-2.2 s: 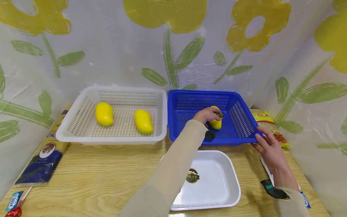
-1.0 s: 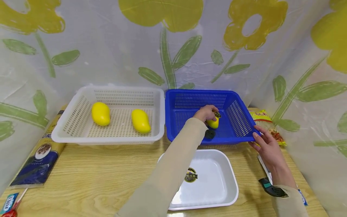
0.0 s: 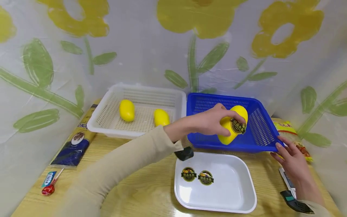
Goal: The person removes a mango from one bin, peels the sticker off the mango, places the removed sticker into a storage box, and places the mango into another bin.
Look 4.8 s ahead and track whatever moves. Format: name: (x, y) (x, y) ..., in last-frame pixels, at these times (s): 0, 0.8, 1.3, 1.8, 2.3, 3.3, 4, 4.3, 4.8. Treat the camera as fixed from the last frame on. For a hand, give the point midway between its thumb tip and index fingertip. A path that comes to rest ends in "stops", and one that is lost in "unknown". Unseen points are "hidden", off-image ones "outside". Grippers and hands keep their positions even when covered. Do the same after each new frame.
yellow mango: (233, 125) (176, 159) (154, 172) (155, 167) stops
round black and gold sticker: (238, 125) (178, 158) (156, 169) (157, 165) stops
left hand: (229, 129) (171, 159) (150, 169) (151, 165) stops
right hand: (270, 139) (270, 139) (270, 139) (270, 139) (270, 139) (238, 131) (171, 159) (163, 160) (159, 162)

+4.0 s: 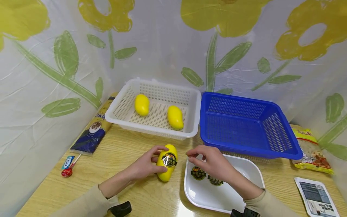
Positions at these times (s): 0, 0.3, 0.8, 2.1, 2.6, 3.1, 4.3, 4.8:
round black and gold sticker: (170, 160) (168, 158) (168, 160) (170, 164) (170, 165) (170, 166) (169, 164) (196, 162)
right hand: (184, 156) (176, 156) (171, 158) (162, 159) (163, 160) (164, 160) (166, 159) (191, 155)

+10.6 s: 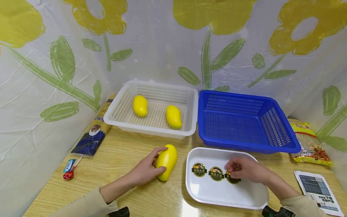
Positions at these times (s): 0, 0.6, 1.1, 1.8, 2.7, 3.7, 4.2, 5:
yellow mango: (167, 162) (167, 163) (166, 161) (165, 161) (163, 161) (158, 159) (156, 160) (160, 169)
left hand: (164, 157) (164, 157) (163, 155) (156, 150) (108, 113) stops
right hand: (223, 172) (221, 171) (221, 172) (214, 164) (178, 152) (150, 156) (147, 160) (153, 168)

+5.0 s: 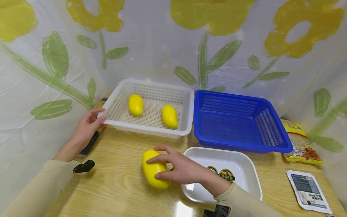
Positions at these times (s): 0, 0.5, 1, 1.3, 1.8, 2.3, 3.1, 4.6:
yellow mango: (156, 169) (161, 156) (173, 123) (174, 106) (158, 107) (150, 116) (152, 119) (156, 120)
right hand: (148, 169) (156, 154) (170, 120) (169, 102) (152, 104) (143, 114) (146, 119) (171, 98)

